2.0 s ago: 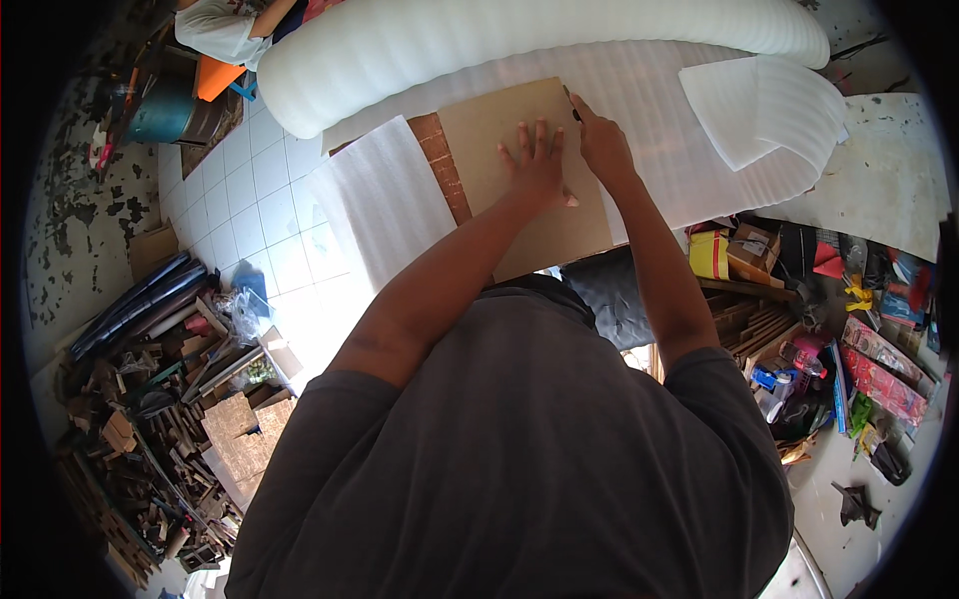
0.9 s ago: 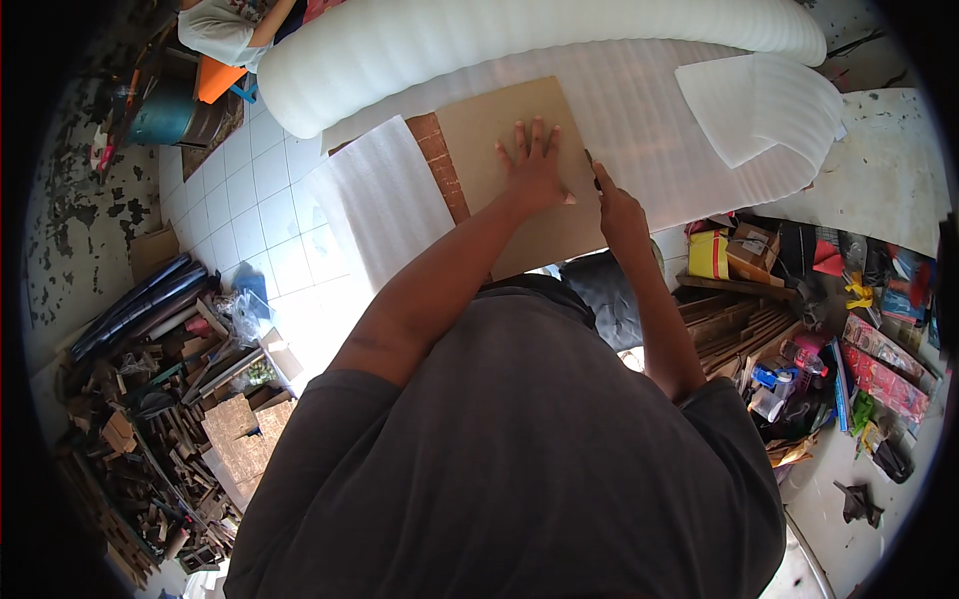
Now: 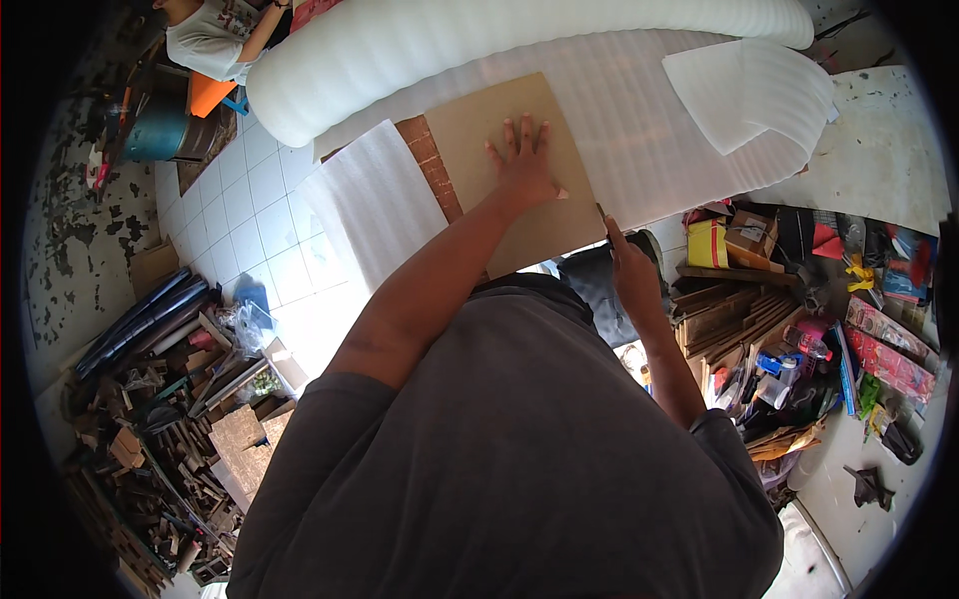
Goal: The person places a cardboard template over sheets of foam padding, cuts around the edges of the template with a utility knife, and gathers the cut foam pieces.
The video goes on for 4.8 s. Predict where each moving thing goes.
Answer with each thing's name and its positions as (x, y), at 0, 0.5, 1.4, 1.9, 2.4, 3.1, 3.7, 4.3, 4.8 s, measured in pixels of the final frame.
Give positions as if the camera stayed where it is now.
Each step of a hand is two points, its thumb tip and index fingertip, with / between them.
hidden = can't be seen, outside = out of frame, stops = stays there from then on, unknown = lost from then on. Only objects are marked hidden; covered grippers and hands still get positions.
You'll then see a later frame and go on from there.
red utility knife: (608, 228) (618, 255) (647, 232) (504, 90) (464, 90) (463, 91) (489, 81) (532, 67) (551, 62)
right hand: (616, 251)/(612, 216) (624, 279)/(619, 245) (655, 249)/(656, 217) (526, 87)/(513, 80) (482, 79)/(466, 76) (479, 84)/(464, 79) (504, 74)/(491, 73) (555, 57)/(537, 58) (574, 52)/(559, 53)

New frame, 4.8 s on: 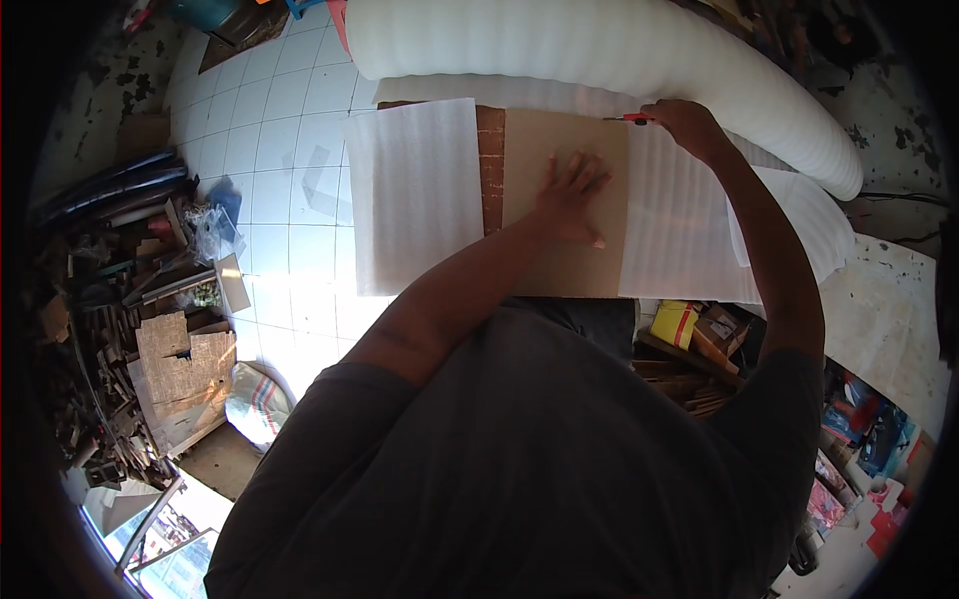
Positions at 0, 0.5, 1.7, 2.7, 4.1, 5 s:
brown cardboard template: (565, 199) (565, 199) (565, 199) (563, 199) (414, 188) (408, 187)
red utility knife: (635, 117) (658, 123) (666, 191) (658, 191) stops
left hand: (597, 249)/(611, 173) (597, 248)/(609, 174) (592, 238)/(605, 169) (502, 177)/(501, 173) (352, 172)/(349, 174) (334, 162)/(331, 168)
right hand: (660, 119)/(646, 112) (679, 127)/(669, 122) (656, 203)/(658, 198) (650, 204)/(659, 194) stops

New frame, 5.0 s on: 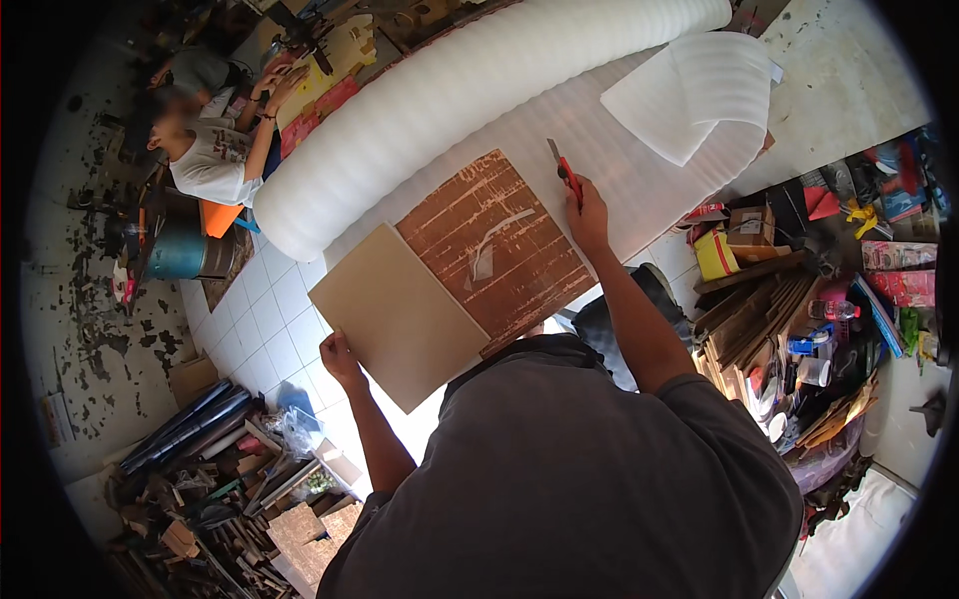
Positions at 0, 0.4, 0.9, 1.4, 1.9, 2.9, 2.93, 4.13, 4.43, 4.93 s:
brown cardboard template: (397, 314) (404, 317) (410, 313) (384, 337) (356, 361) (380, 348) (381, 345) (365, 322) (432, 254) (589, 186)
red utility knife: (568, 172) (638, 143) (720, 143) (692, 165) (571, 278) (433, 271) (430, 274) (485, 259) (546, 228) (662, 172)
white rectangular foam piece: (665, 102) (665, 102) (684, 101) (649, 112) (453, 235) (396, 306) (396, 306) (387, 308) stops
white rectangular foam piece: hidden hidden (328, 283) (323, 341) (323, 341) hidden hidden hidden hidden hidden
left hand: (337, 330)/(339, 335) (351, 332)/(352, 335) (349, 334)/(354, 334) (343, 350)/(354, 337) (343, 357)/(353, 358) (348, 362)/(360, 344) (348, 361)/(359, 343) (312, 348)/(320, 332) (350, 281)/(366, 278) (535, 218)/(534, 202)
right hand: (569, 188)/(573, 174) (628, 159)/(633, 156) (685, 139)/(698, 154) (658, 160)/(665, 165) (535, 298)/(556, 296) (447, 293)/(442, 253) (443, 295)/(437, 255) (463, 271)/(459, 278) (525, 248)/(520, 243) (652, 177)/(652, 167)

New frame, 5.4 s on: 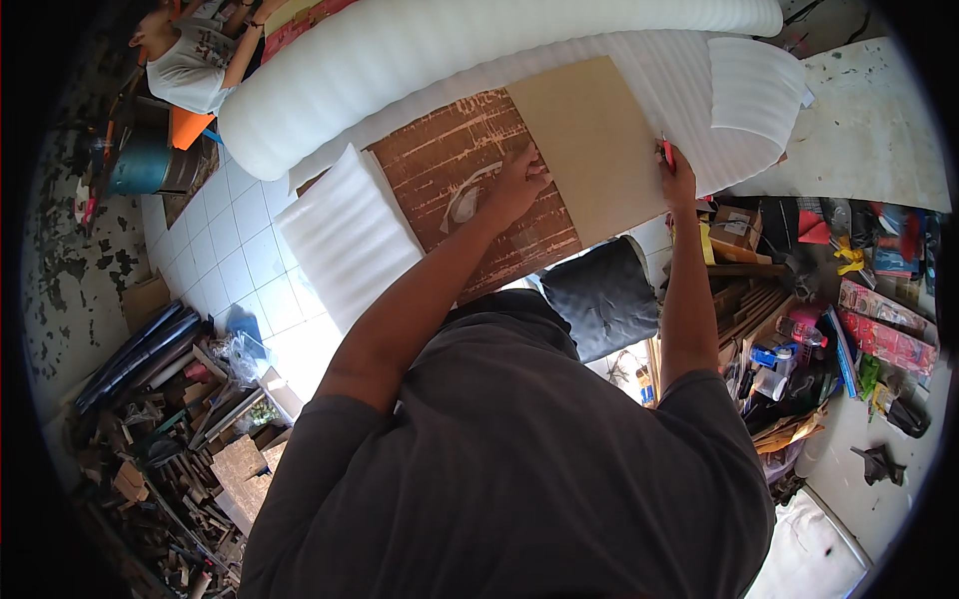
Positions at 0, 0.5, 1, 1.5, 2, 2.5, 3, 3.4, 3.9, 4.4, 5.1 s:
left hand: (553, 176)/(537, 140) (560, 182)/(543, 140) (566, 194)/(538, 144) (567, 203)/(532, 145) (567, 202)/(535, 145) (568, 203)/(536, 141) (568, 203)/(531, 139) (568, 206)/(545, 135) (565, 207)/(554, 134) stops

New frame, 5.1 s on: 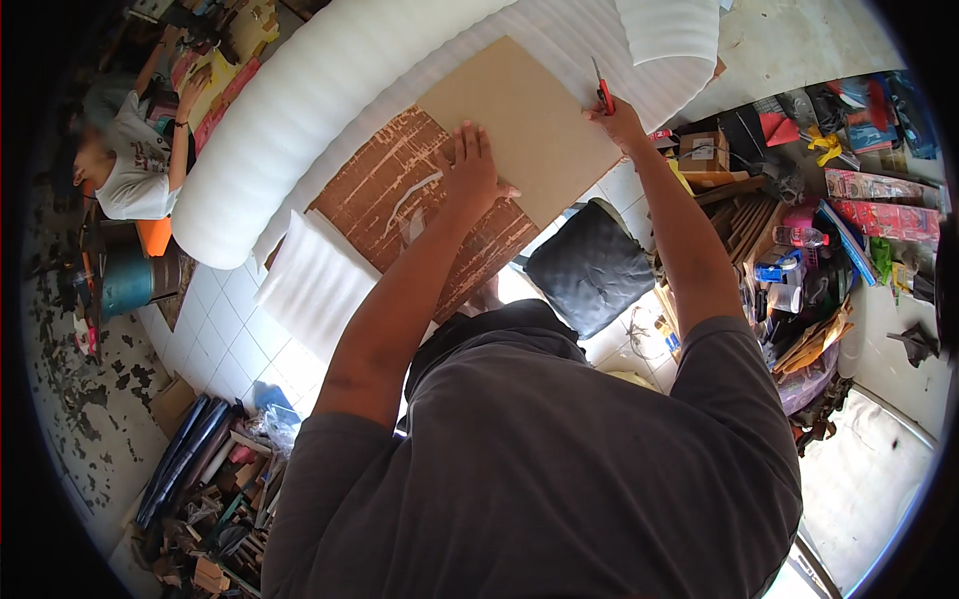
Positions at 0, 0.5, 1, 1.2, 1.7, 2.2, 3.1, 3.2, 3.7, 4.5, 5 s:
red utility knife: (604, 93) (610, 97) (607, 100) (611, 101) (607, 100) (600, 106) (582, 114) (583, 113) (610, 91) (526, 58) (520, 60)
left hand: (515, 193)/(479, 127) (520, 194)/(483, 130) (519, 196)/(484, 132) (521, 196)/(485, 132) (516, 196)/(486, 132) (514, 203)/(511, 143) (548, 182)/(527, 104) (549, 183)/(537, 106) (549, 181)/(545, 110) stops
right hand: (583, 115)/(592, 111) (587, 116)/(596, 114) (585, 116)/(595, 113) (585, 117)/(594, 113) (584, 117)/(592, 114) (582, 121)/(591, 119) (574, 128)/(586, 127) (575, 128)/(587, 126) (605, 100)/(602, 110) (535, 69)/(529, 52) (529, 69)/(527, 56)

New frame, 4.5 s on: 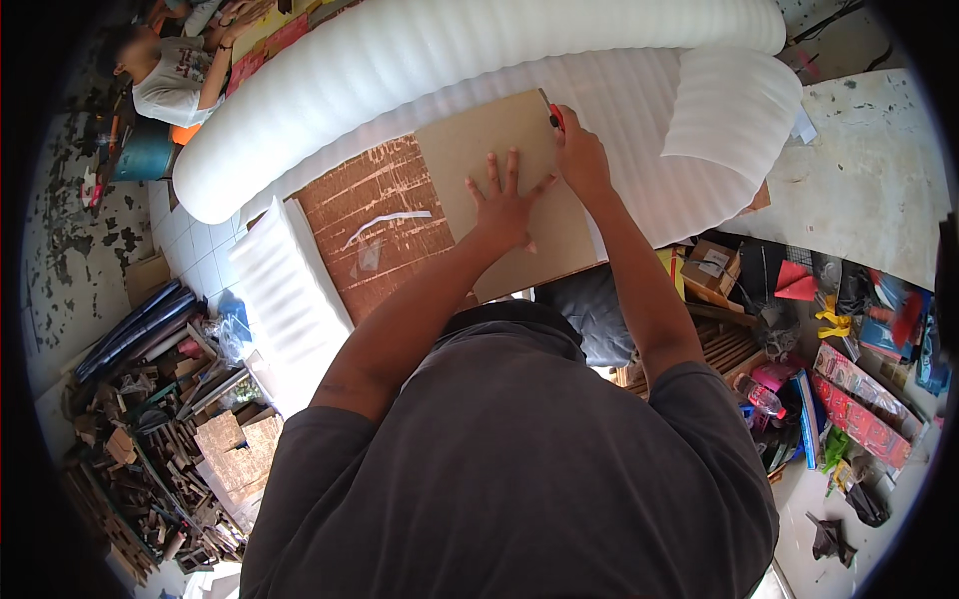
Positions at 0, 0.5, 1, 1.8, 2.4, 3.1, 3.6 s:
red utility knife: (556, 115) (551, 114) (553, 111) (549, 111) (564, 135) (584, 196) (597, 232)
right hand: (559, 131)/(563, 110) (555, 128)/(561, 112) (554, 127)/(567, 127) (555, 127)/(565, 123) (566, 155)/(576, 153) (586, 215)/(597, 213) (599, 249)/(609, 246)

